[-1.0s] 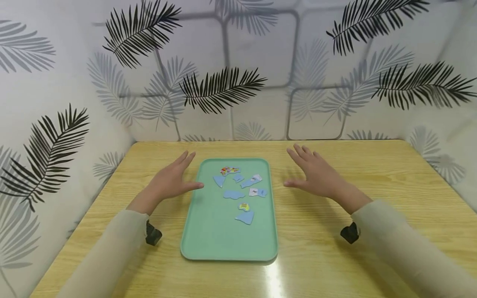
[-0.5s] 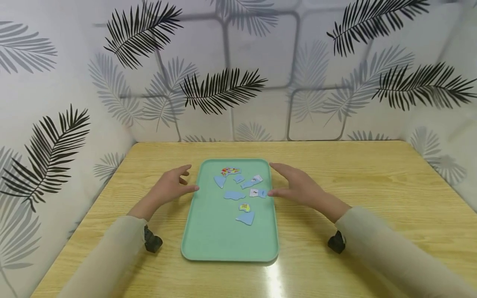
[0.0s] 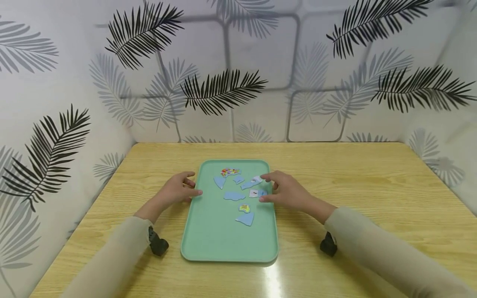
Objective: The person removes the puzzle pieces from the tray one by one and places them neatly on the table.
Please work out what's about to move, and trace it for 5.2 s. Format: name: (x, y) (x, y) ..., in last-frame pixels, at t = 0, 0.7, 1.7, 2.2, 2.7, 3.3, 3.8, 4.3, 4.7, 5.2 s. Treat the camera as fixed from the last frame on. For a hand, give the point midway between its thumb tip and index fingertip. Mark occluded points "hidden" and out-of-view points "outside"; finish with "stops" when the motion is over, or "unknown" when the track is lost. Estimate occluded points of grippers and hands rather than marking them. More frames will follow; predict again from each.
white and blue rectangular puzzle piece: (259, 194) (259, 194) (257, 194) (257, 193) (259, 184) (271, 170) (281, 159) (287, 151) stops
right hand: (259, 185) (258, 191) (257, 192) (257, 191) (259, 183) (270, 170) (279, 159) (285, 152) stops

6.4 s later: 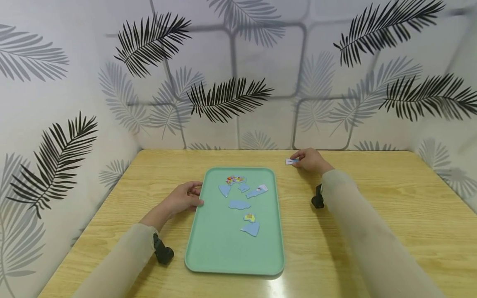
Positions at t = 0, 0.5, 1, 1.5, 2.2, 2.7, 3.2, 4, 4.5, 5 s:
long blue puzzle piece with white end: (257, 191) (257, 191) (257, 191) (257, 191) (257, 191) (257, 191) (257, 191) (257, 192) (257, 191) (262, 183)
right hand: (289, 161) (290, 160) (287, 160) (279, 166) (264, 178) (258, 184) (256, 187) (257, 189) (257, 188) (261, 181)

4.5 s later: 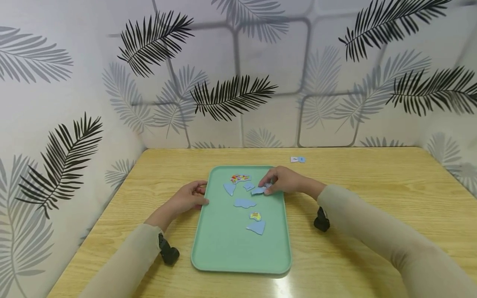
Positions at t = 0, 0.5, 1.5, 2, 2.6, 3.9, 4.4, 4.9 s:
long blue puzzle piece with white end: (262, 190) (267, 181) (289, 169) (299, 168) (302, 166) stops
right hand: (262, 186) (266, 179) (287, 169) (296, 167) stops

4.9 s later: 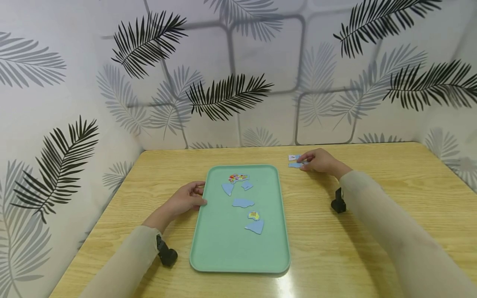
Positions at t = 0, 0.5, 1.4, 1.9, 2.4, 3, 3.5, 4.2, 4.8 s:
right hand: (296, 164) (297, 162) (283, 163) (269, 168) (256, 175) (248, 180) (246, 182) stops

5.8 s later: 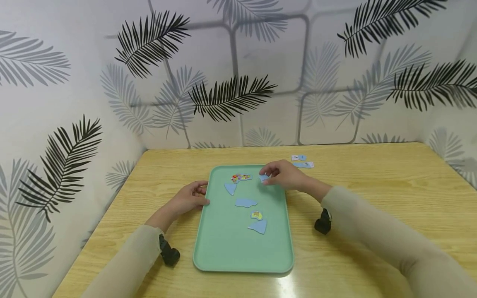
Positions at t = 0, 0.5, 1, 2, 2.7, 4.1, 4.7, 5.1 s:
small blue puzzle piece: (265, 178) (281, 175) (293, 172) (301, 172) stops
right hand: (261, 177) (276, 174) (288, 171) (296, 170) (296, 170) (296, 170) (296, 169) (296, 163)

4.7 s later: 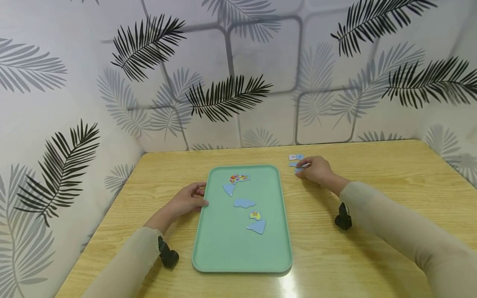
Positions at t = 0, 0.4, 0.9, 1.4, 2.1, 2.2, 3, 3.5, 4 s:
right hand: (294, 168) (293, 162) (283, 159) (265, 163) (246, 165) (244, 166) (240, 173) stops

